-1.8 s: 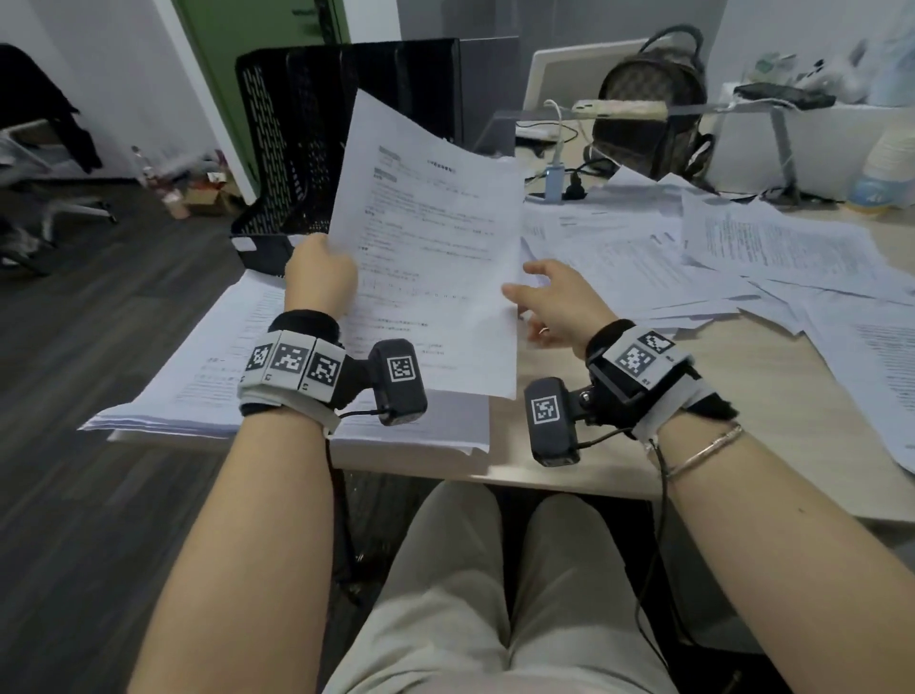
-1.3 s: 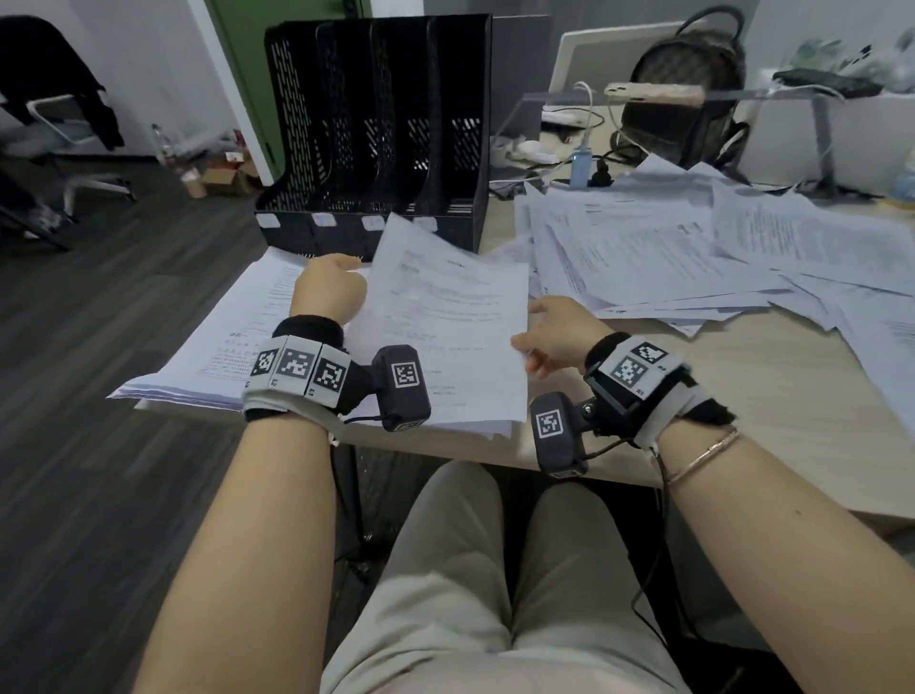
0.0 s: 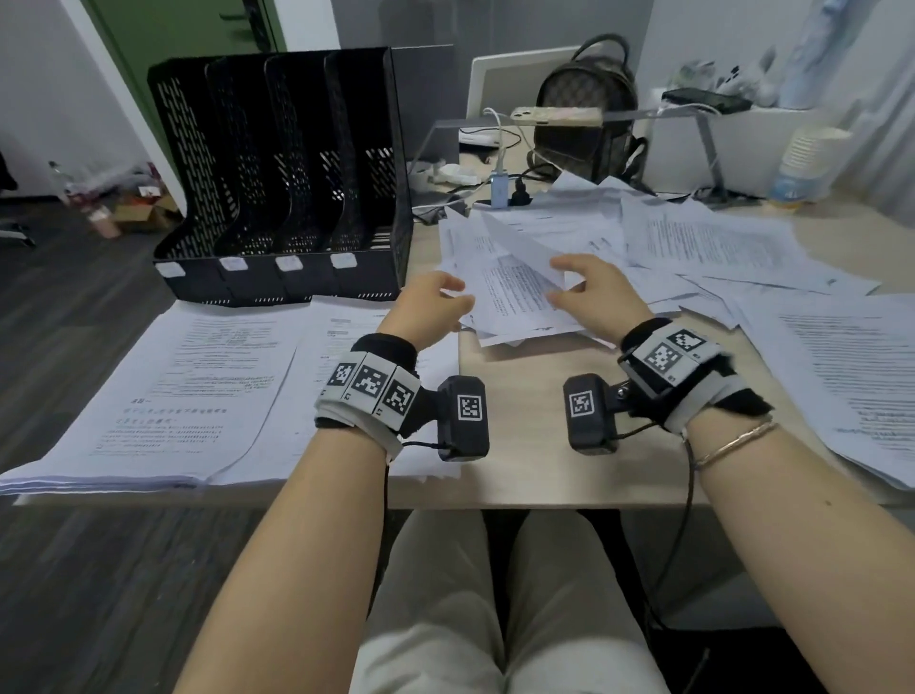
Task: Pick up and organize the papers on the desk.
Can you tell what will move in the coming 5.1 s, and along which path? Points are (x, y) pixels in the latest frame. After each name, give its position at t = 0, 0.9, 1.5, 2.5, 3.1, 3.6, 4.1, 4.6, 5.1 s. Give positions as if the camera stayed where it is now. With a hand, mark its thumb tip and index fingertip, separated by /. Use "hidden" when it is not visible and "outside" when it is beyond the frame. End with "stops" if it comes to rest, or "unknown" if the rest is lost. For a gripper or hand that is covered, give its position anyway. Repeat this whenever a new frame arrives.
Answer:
printed worksheet with shaded headings: (550, 265) (617, 310) (574, 191) (719, 229) (686, 263) (611, 257) (487, 228) (348, 271) (353, 383)
left hand: (472, 293)/(465, 281) (523, 336)/(534, 336) (491, 256)/(493, 216) (570, 297)/(589, 251) (550, 306)/(562, 279) (487, 316)/(518, 276) (387, 300)/(404, 271) (224, 336)/(257, 287) (264, 347)/(272, 321)
right hand: (546, 289)/(553, 257) (674, 328)/(683, 319) (694, 334)/(683, 320) (770, 308)/(747, 270) (724, 307)/(703, 283) (673, 323)/(652, 308) (552, 316)/(578, 268) (450, 307)/(460, 254) (441, 384)/(442, 362)

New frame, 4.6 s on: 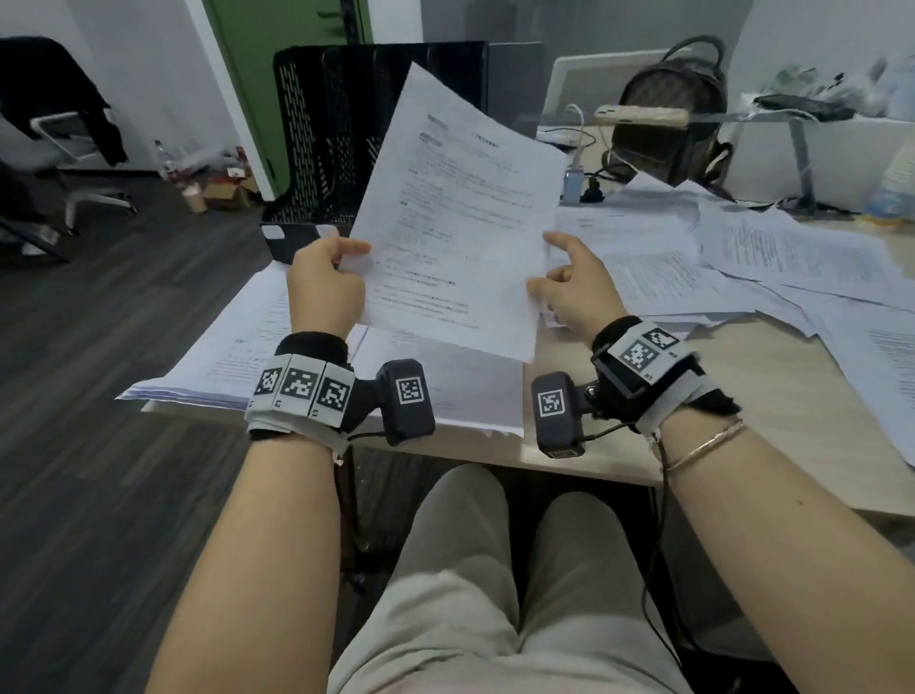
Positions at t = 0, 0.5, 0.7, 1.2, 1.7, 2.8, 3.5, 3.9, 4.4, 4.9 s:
printed worksheet with shaded headings: (457, 229) (450, 331) (453, 344) (427, 346) stops
sheet with dense text: (650, 279) (650, 279) (650, 279) (650, 279) (650, 279) (622, 254) (641, 223) (635, 196) (650, 273) (663, 236)
left hand: (332, 283)/(363, 244) (362, 298)/(369, 278) (414, 296)/(417, 281) (511, 275)/(509, 265) (536, 289)/(534, 279) (523, 230)/(533, 264) (513, 282)/(543, 247) (522, 260)/(535, 232) (566, 317)/(602, 303) (576, 302)/(592, 263)
right hand: (531, 281)/(545, 233) (511, 354)/(513, 336) (515, 359)/(513, 345) (535, 328)/(535, 303) (541, 330)/(541, 299) (693, 288)/(697, 298) (685, 323)/(689, 306) (677, 320)/(678, 293) (719, 349)/(692, 319) (756, 357)/(714, 311)

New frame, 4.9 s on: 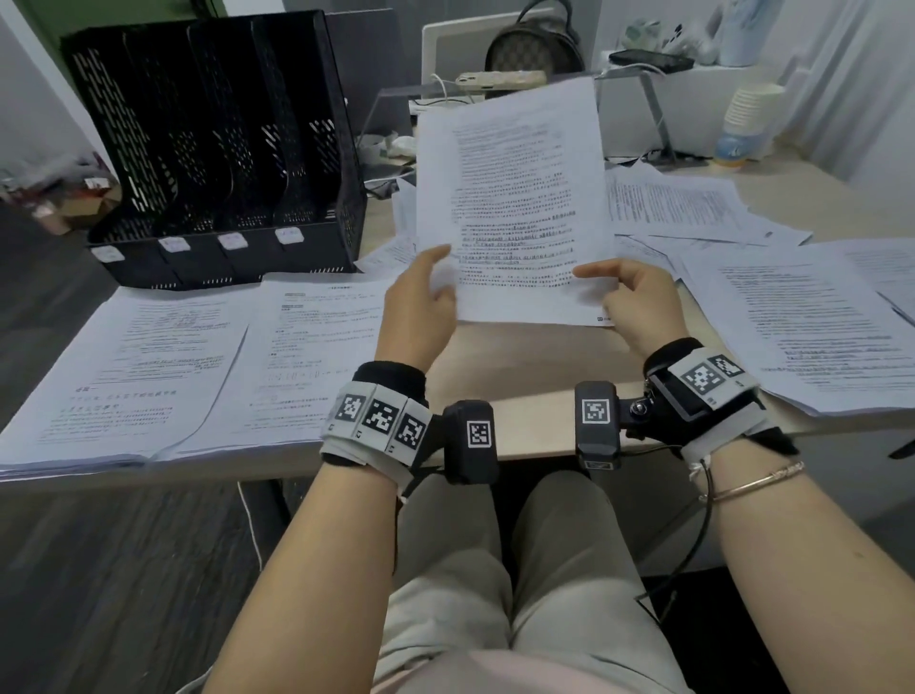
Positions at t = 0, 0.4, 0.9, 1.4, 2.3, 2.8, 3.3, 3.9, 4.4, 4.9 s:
sheet with dense text: (515, 208) (391, 188) (498, 172) (671, 177) (826, 200) (812, 311) (794, 314) stops
left hand: (443, 287)/(453, 245) (346, 270)/(345, 225) (462, 250)/(463, 204) (623, 264)/(633, 222) (784, 276)/(795, 241) (802, 339)/(782, 313) (722, 312)/(725, 295) (524, 252)/(522, 232) (463, 249)/(451, 228) (464, 256)/(454, 237)
right hand: (619, 314)/(576, 275) (574, 293)/(561, 267) (617, 306)/(623, 245) (735, 284)/(736, 255) outside outside (894, 314)/(878, 283) (591, 270)/(582, 261) (526, 269)/(550, 266) (531, 275)/(546, 276)

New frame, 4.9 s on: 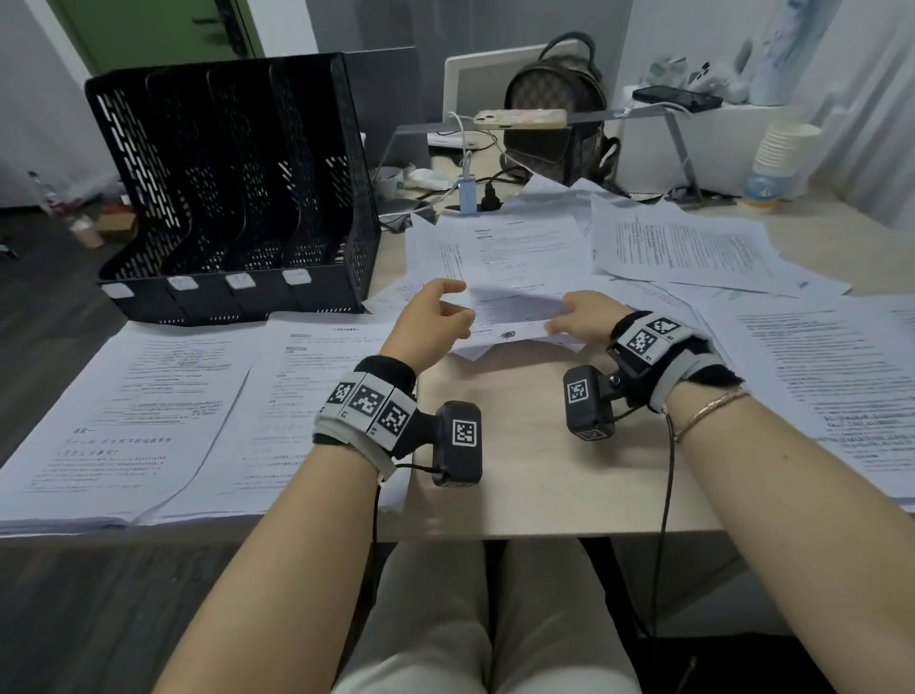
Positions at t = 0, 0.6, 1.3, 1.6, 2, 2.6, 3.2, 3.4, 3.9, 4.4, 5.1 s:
printed worksheet with shaded headings: (508, 260) (529, 302) (495, 199) (519, 185) (573, 196) (543, 236) (513, 254) (485, 245) (455, 337) (340, 265) (310, 361)
left hand: (472, 309)/(464, 286) (469, 270)/(487, 325) (426, 305)/(443, 254) (450, 314)/(468, 256) (495, 307)/(510, 273) (519, 335)/(533, 307) (444, 337)/(464, 305) (400, 344)/(419, 302) (369, 398)/(408, 366) (204, 372)/(244, 326) (178, 400)/(194, 405)
right hand: (544, 326)/(560, 325) (564, 361)/(575, 374) (625, 319)/(640, 281) (644, 294)/(633, 271) (675, 312)/(666, 291) (640, 330)/(641, 276) (619, 339)/(618, 303) (584, 344)/(582, 301) (537, 375)/(513, 337) (425, 347)/(397, 307) (375, 391)/(381, 365)

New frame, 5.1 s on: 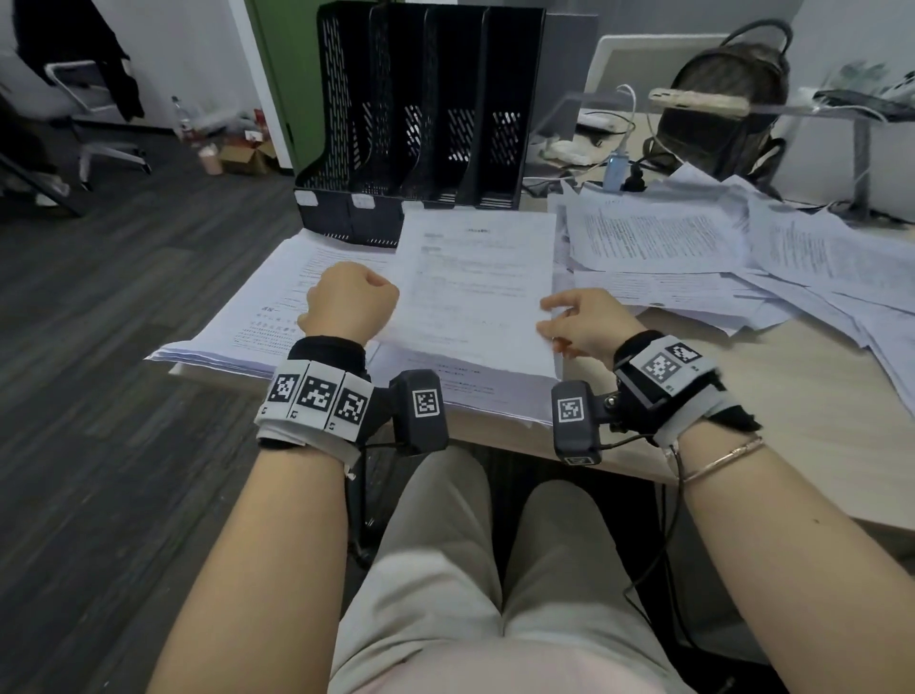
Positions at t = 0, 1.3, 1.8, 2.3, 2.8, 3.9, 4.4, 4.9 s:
printed worksheet with shaded headings: (469, 291) (441, 329) stops
sheet with dense text: (650, 233) (650, 233) (650, 233) (677, 208) (642, 217) (649, 241) (617, 220) hidden
sheet with dense text: (836, 258) (836, 258) (836, 258) (836, 258) (841, 261) (830, 269) (726, 270) (665, 258)
left hand: (383, 291)/(395, 298) (652, 241)/(628, 206) (606, 266)/(580, 256) (589, 227)/(591, 226) (584, 229)/(570, 236) (680, 323)/(660, 287) (704, 294)/(685, 195) (722, 344)/(669, 295)
right hand: (538, 326)/(540, 306) (752, 291)/(751, 283) (725, 285)/(739, 268) (724, 299)/(726, 290) (742, 285)/(770, 274) (715, 291)/(726, 275) (691, 286)/(685, 277) (767, 301)/(770, 313)

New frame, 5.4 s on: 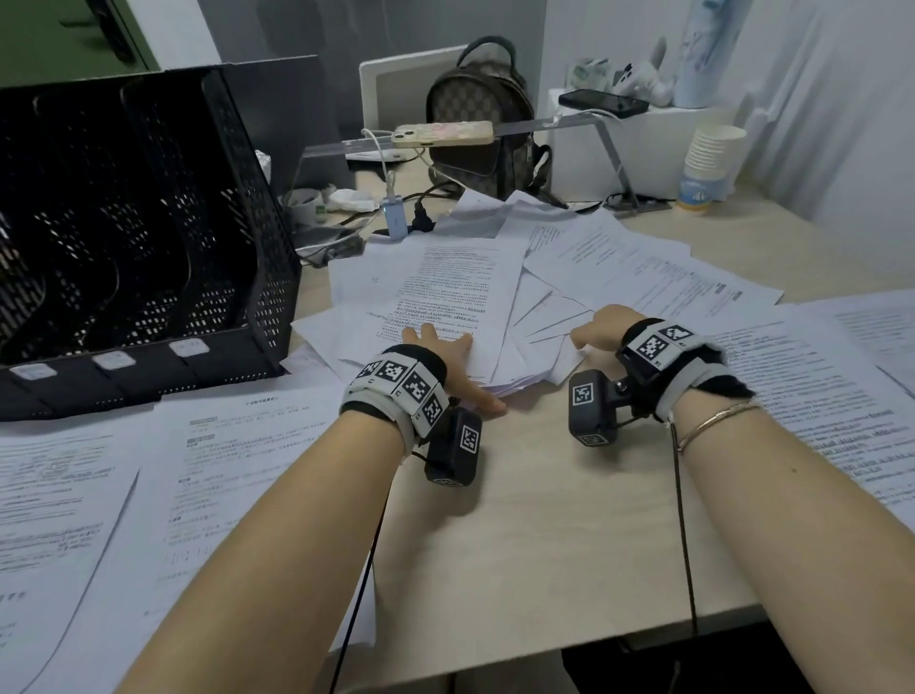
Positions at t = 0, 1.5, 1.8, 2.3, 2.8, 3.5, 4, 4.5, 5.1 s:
printed worksheet with shaded headings: (636, 275) (479, 322) (433, 274) (559, 262) (569, 319) (536, 289) (519, 331) (523, 424) (292, 327)
left hand: (502, 412)/(463, 339) (385, 340)/(397, 325) (340, 319)/(356, 285) (435, 349)/(432, 306) (509, 295)/(450, 290) (425, 305)/(427, 310) (421, 353)/(420, 323) (444, 442)/(439, 373) (182, 379)/(204, 351)
right hand: (579, 344)/(598, 345) (510, 400)/(508, 363) (529, 369)/(510, 352) (589, 320)/(575, 281) (672, 360)/(618, 333) (643, 376)/(661, 333) (664, 402)/(642, 368) (658, 434)/(625, 406) (472, 406)/(478, 382)

